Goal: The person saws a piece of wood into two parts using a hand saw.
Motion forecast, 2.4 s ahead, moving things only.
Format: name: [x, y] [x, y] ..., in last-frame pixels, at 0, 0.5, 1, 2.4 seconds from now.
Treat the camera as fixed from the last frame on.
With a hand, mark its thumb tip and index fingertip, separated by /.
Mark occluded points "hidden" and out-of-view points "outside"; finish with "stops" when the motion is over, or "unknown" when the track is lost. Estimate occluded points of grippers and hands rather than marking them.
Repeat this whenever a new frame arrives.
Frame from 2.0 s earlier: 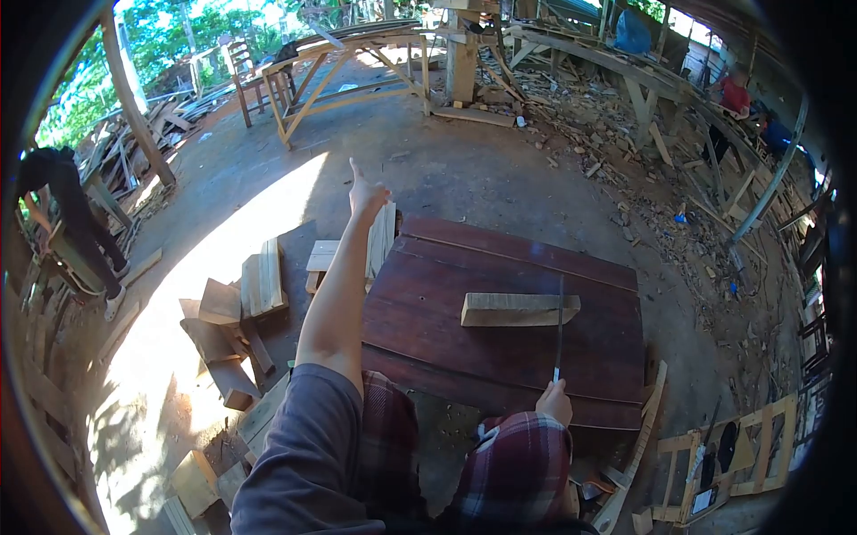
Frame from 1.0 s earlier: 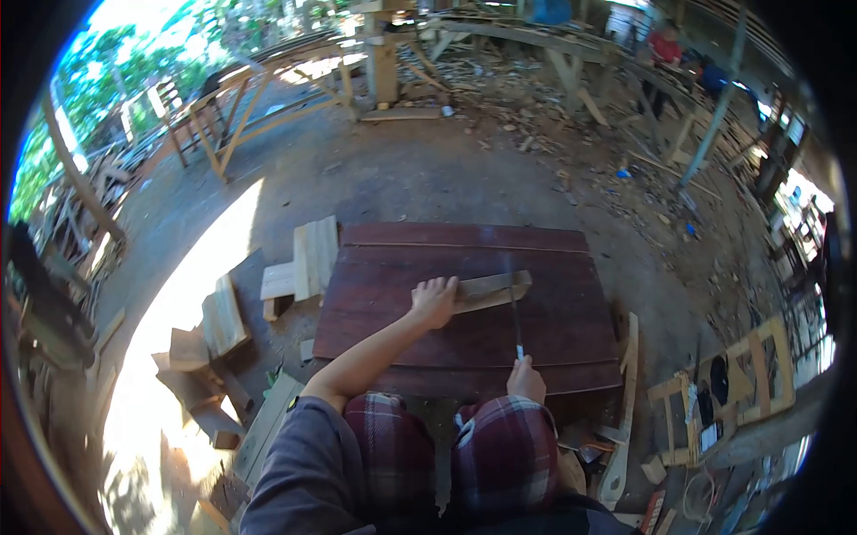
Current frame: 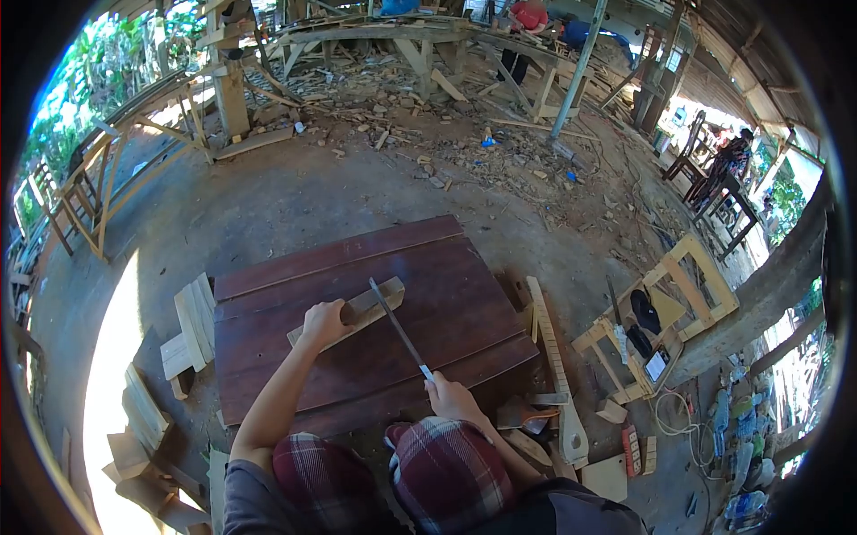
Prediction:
light wooden block: [348, 314] [355, 325] [371, 343] [354, 344]
thin hand saw with a white handle: [402, 332] [411, 302] [408, 311] [390, 339]
left hand: [353, 328]/[342, 311] [353, 341]/[348, 319] [364, 372]/[355, 328] [366, 368]/[347, 326]
right hand: [427, 383]/[435, 385] [428, 368]/[426, 374] [427, 372]/[425, 374] [410, 386]/[412, 390]

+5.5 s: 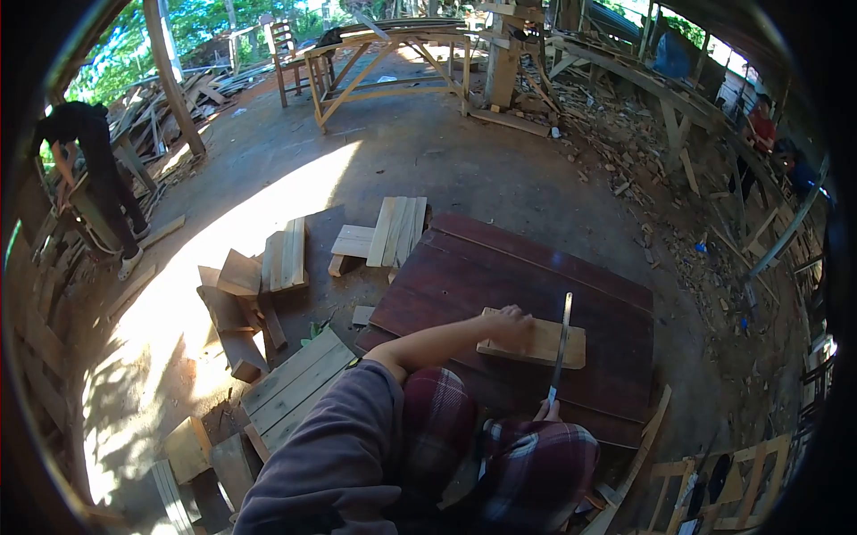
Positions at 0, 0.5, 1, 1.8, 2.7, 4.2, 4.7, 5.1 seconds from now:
thin hand saw with a white handle: hidden hidden [555, 350] [555, 351] [556, 352] [557, 351] [560, 351] [580, 354]
left hand: [523, 351]/[527, 310] [413, 121]/[373, 98] [504, 347]/[503, 310] [492, 357]/[497, 317] [494, 356]/[497, 317] [489, 338]/[470, 296] [361, 288]/[341, 268] [382, 306]/[361, 282]

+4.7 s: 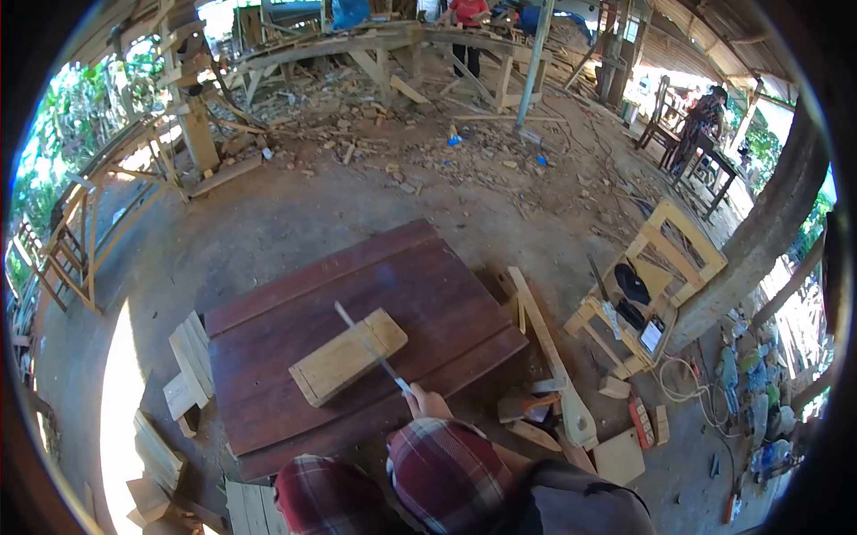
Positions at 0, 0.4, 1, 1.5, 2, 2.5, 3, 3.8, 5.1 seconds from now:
thin hand saw with a white handle: [372, 348] [391, 333] [404, 326] [386, 338] [394, 351] [373, 331] [379, 339] [375, 331] [400, 355]
left hand: [196, 444]/[172, 442] [218, 444]/[191, 440] [239, 452]/[203, 449] [369, 368]/[344, 331] [367, 370]/[345, 332] [365, 369]/[344, 333] [363, 371]/[346, 336] [355, 354]/[340, 327] [353, 350]/[340, 330]
right hand: [406, 393]/[411, 393] [415, 379]/[420, 379] [422, 376]/[425, 369] [421, 379]/[420, 367] [430, 396]/[430, 383] [404, 373]/[407, 367] [412, 381]/[415, 376] [407, 371]/[412, 367] [437, 404]/[442, 401]

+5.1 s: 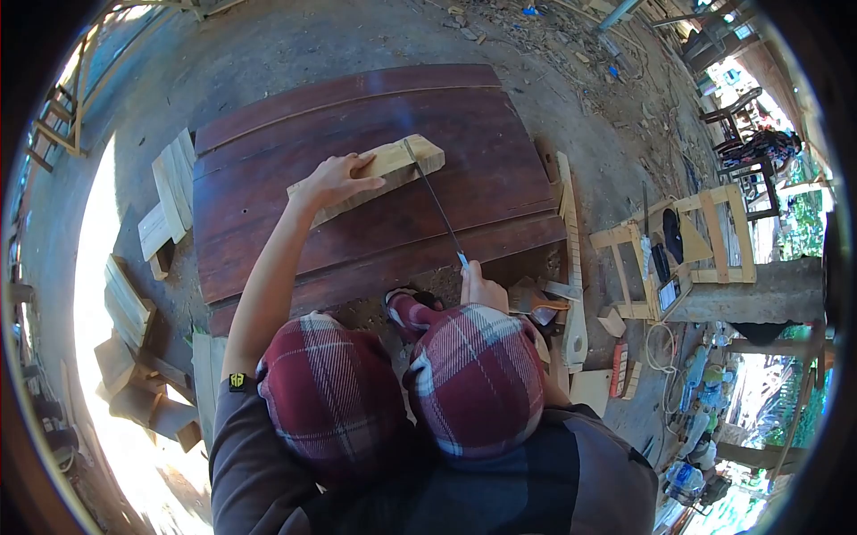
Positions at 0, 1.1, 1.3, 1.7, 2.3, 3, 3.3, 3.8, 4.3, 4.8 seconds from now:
thin hand saw with a white handle: [437, 203] [418, 157] [425, 182] [443, 211] [437, 199] [435, 204] [429, 199] [432, 218] [414, 173] [430, 203]
left hand: [382, 184]/[368, 156] [384, 192]/[377, 155] [384, 187]/[376, 154] [385, 188]/[377, 155] [386, 180]/[373, 154] [386, 196]/[374, 157] [385, 206]/[376, 162] [380, 210]/[373, 166] stops
right hand: [464, 275]/[470, 273] [436, 227]/[442, 218] [448, 260]/[454, 251] [467, 282]/[473, 273] [461, 273]/[468, 268] [461, 275]/[468, 272] [454, 264]/[462, 260] [461, 291]/[470, 291] [445, 229]/[453, 227] [461, 264]/[470, 263]

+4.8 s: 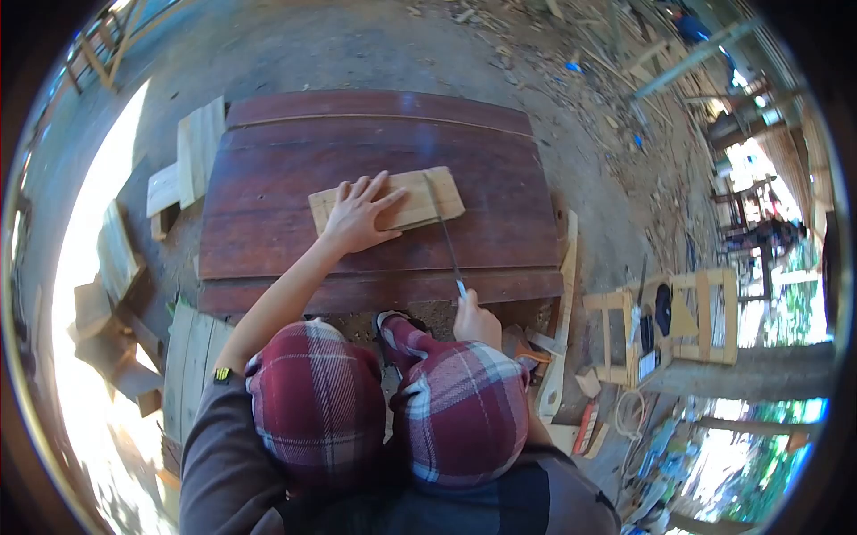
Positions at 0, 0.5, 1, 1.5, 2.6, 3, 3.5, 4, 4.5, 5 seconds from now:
thin hand saw with a white handle: [445, 235] [429, 189] [447, 246] [432, 200] [448, 244] [431, 198] [436, 214] [445, 239] [429, 201] [448, 239]
left hand: [398, 234]/[407, 190] [383, 239]/[403, 198] stops
right hand: [461, 300]/[470, 301] [439, 246]/[446, 248] [462, 312]/[470, 312] [444, 260]/[451, 262] [466, 305]/[472, 309] [447, 253]/[456, 257] [451, 268]/[458, 270] [458, 303]/[465, 305] [443, 256]/[452, 257] [463, 301]/[473, 305]

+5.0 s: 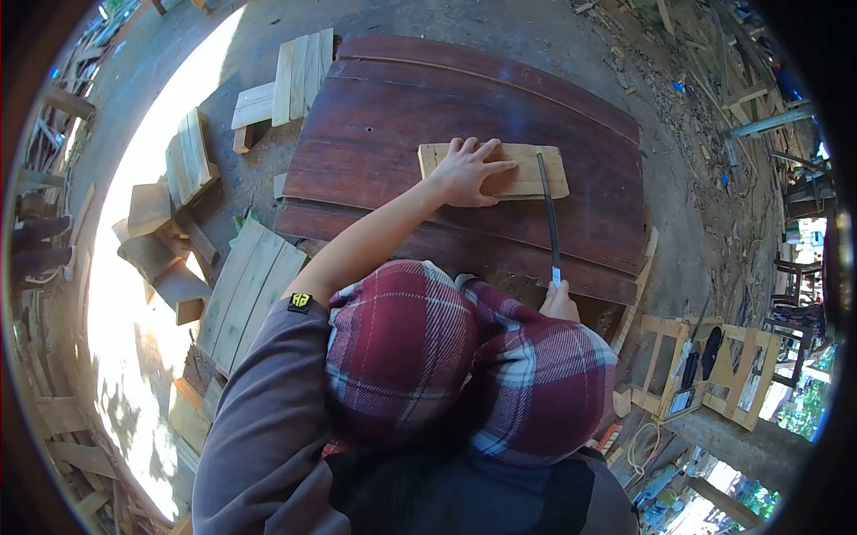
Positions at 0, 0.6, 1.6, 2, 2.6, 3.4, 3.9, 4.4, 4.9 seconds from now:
light wooden block: [494, 171] [499, 168] [511, 173] stops
thin hand saw with a white handle: [550, 219] [547, 208] [552, 212] [549, 185] [546, 169] [548, 178] [548, 173] [553, 224] [550, 185]
right hand: [551, 284]/[557, 290] [551, 271]/[556, 278] [552, 277]/[556, 285] [551, 246]/[554, 253] [548, 226]/[551, 233] [550, 239]/[552, 244] [547, 231]/[549, 236] [551, 293]/[553, 296] [548, 244]/[549, 249]

